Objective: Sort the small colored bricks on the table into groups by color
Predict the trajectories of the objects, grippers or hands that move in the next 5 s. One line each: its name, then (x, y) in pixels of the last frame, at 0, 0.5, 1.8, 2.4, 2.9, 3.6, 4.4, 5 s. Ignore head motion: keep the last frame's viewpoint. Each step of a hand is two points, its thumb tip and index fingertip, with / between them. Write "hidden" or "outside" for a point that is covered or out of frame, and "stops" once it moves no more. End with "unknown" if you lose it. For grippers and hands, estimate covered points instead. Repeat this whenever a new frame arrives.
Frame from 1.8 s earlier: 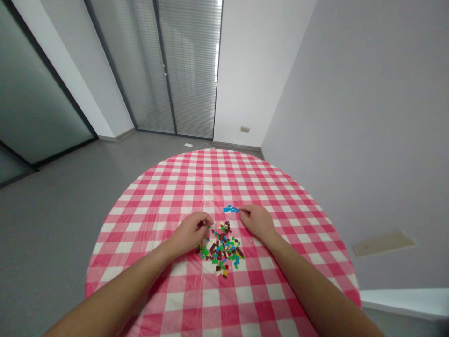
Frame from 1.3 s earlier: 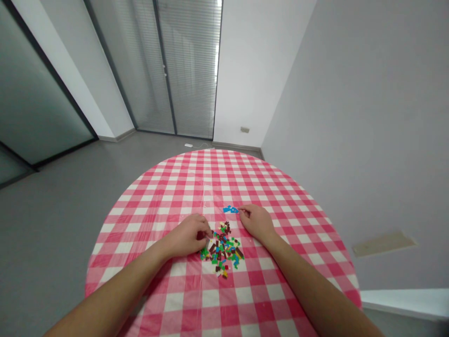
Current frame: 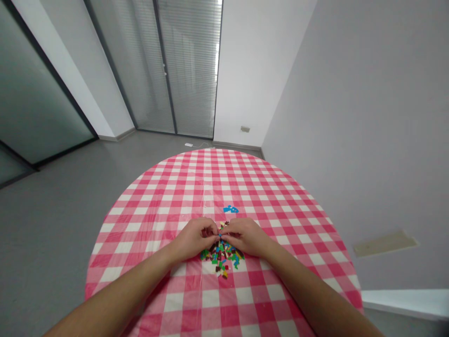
small blue brick: (220, 237) (222, 232) (239, 210) (239, 211) hidden hidden hidden hidden
small blue brick: hidden hidden hidden hidden hidden hidden (228, 248) (229, 226)
left hand: (219, 237)/(215, 239) (220, 234)/(217, 237) (216, 231)/(215, 234) (209, 226)/(211, 229) (211, 259)/(217, 237) (216, 254)/(219, 252) (217, 252)/(219, 250) (218, 247)/(219, 247)
right hand: (222, 236)/(219, 239) (226, 233)/(223, 235) (242, 209)/(242, 212) (245, 212)/(240, 210) (234, 222)/(233, 224) (240, 249)/(229, 249) (234, 251)/(233, 253) (232, 228)/(230, 229)

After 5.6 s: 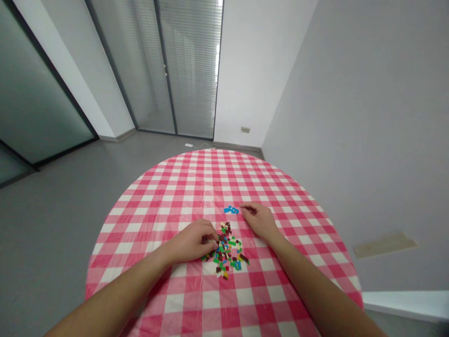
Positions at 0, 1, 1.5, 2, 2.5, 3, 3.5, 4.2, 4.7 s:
left hand: (217, 244)/(217, 246) (217, 243)/(217, 246) (217, 241)/(218, 245) (219, 241)/(218, 246) (218, 241)/(217, 246) (218, 240)/(218, 246) (212, 230)/(217, 230) (222, 256)/(224, 250) (221, 254)/(224, 249)
right hand: (243, 209)/(239, 207) (245, 209)/(239, 208) (245, 211)/(239, 210) (245, 211)/(240, 205) (244, 210)/(240, 207) (245, 212)/(240, 207) (244, 211)/(238, 209) (234, 253)/(233, 252) (231, 254)/(237, 249)

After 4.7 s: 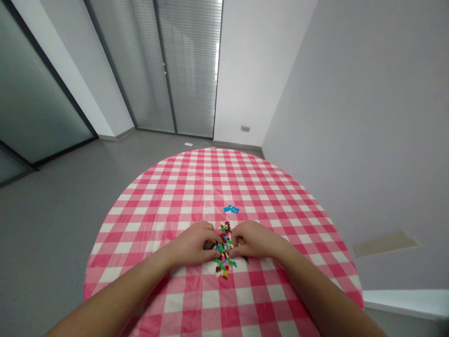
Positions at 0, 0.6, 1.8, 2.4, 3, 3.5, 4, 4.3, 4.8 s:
small blue brick: hidden hidden (231, 249) (230, 244) (239, 207) (242, 209) (242, 208) stops
left hand: (221, 254)/(224, 248) (221, 253)/(225, 248) (221, 252)/(223, 248) (221, 252)/(223, 248) (221, 249)/(222, 247) (220, 243)/(222, 245) (220, 243)/(222, 246) (218, 241)/(223, 240) (212, 232)/(220, 231)
right hand: (231, 254)/(237, 249) (239, 253)/(230, 249) (235, 253)/(229, 250) (238, 247)/(231, 249) (242, 208)/(237, 208) stops

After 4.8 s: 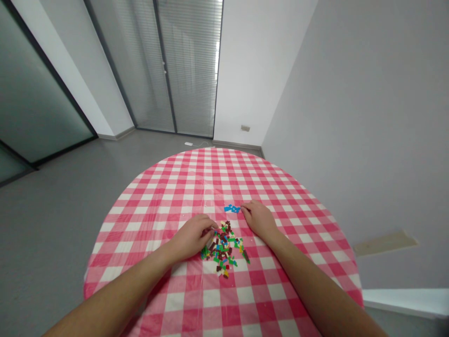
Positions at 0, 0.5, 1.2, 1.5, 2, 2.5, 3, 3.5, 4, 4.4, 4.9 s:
small blue brick: hidden hidden (225, 236) (221, 230) (221, 235) (227, 225) (241, 210) (240, 211) (241, 210) (240, 211) hidden
left hand: (213, 231)/(220, 231) (215, 234)/(220, 236) (215, 228)/(216, 234) (217, 232)/(216, 236) (218, 235)/(216, 236) (218, 231)/(218, 233) (213, 226)/(214, 229) (213, 227)/(214, 230) (211, 227)/(214, 230) (211, 228)/(214, 230) (220, 245)/(223, 244)
right hand: (242, 207)/(240, 208) (234, 220)/(230, 220) (229, 238)/(227, 244) (225, 231)/(221, 231) (223, 236)/(220, 238) (229, 226)/(227, 227) (244, 211)/(243, 213) (242, 210)/(241, 212) (245, 212)/(242, 213) (242, 212)/(240, 214) (232, 240)/(226, 245)

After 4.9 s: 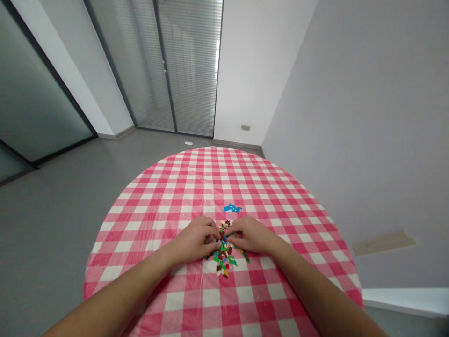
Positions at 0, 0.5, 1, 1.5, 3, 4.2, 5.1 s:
small dark brown brick: hidden hidden (215, 238) (218, 237) (203, 217) stops
left hand: (220, 245)/(223, 244) (218, 248)/(221, 249) (210, 239)/(218, 245) (216, 239)/(221, 242) (203, 218)/(202, 221) (200, 218)/(200, 220) (199, 218)/(199, 221)
right hand: (232, 240)/(226, 245) (234, 245)/(225, 245) (234, 242)/(220, 244) (227, 241)/(223, 246) (235, 220)/(242, 228) (237, 220)/(246, 227) (239, 221)/(247, 228)

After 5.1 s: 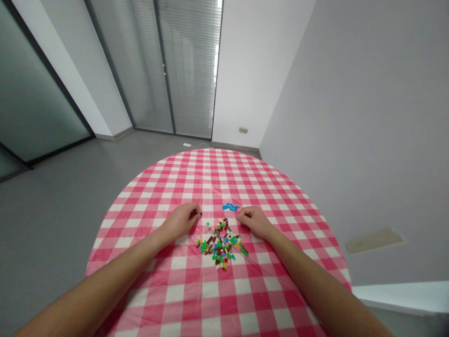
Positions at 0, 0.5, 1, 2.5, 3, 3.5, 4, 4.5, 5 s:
small dark brown brick: (201, 214) (203, 211) (209, 201) stops
small dark brown brick: hidden hidden hidden hidden hidden hidden (225, 227) (209, 204) (205, 201)
left hand: (198, 214)/(198, 217) (201, 212)/(200, 214) (208, 204)/(211, 204) (215, 227)/(220, 224) (217, 225)/(218, 224) (225, 232)/(226, 230) (226, 226)/(225, 228) (210, 204)/(210, 204) (208, 201)/(208, 202)
right hand: (237, 217)/(244, 224) (237, 215)/(245, 222) (238, 211)/(245, 220) (231, 225)/(225, 226) (230, 225)/(227, 226) (230, 227)/(227, 231) (229, 226)/(228, 232) (233, 215)/(229, 215) (230, 222)/(224, 219)

